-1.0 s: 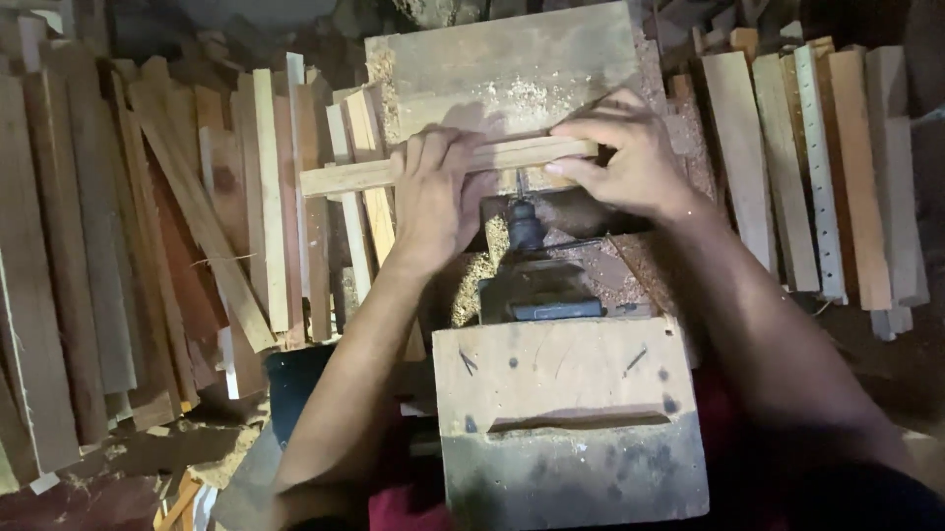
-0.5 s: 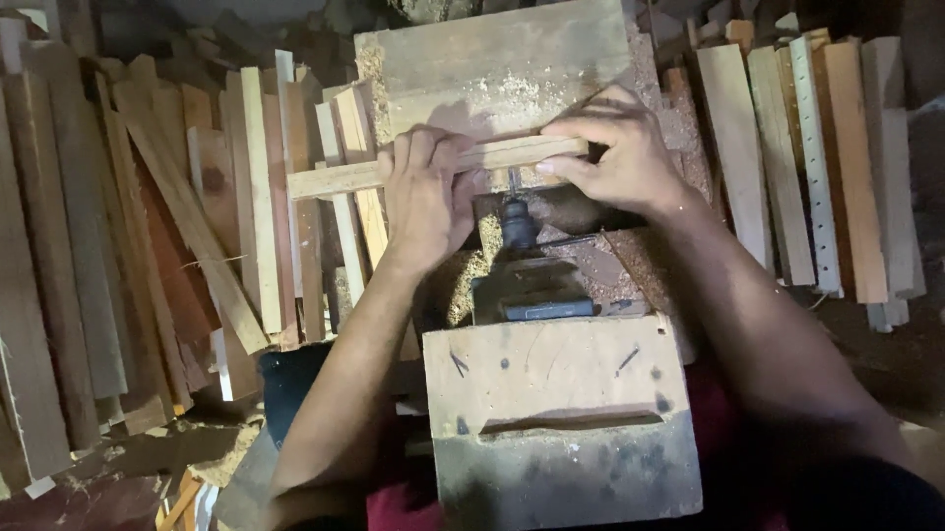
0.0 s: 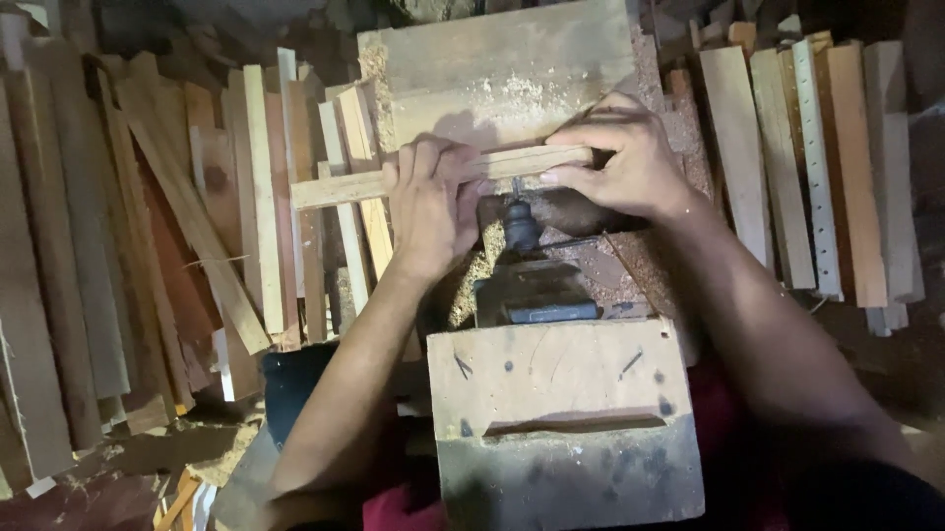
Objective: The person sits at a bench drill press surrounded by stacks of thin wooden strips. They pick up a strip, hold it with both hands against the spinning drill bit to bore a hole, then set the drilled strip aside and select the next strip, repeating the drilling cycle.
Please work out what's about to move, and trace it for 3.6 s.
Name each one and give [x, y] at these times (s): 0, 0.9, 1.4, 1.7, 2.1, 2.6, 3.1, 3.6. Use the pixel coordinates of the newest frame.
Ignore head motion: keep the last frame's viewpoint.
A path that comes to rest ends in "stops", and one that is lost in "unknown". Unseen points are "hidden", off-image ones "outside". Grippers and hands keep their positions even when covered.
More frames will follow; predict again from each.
light wooden strip: [442, 174] [417, 170] [418, 177] [418, 171] [395, 172] [392, 176] stops

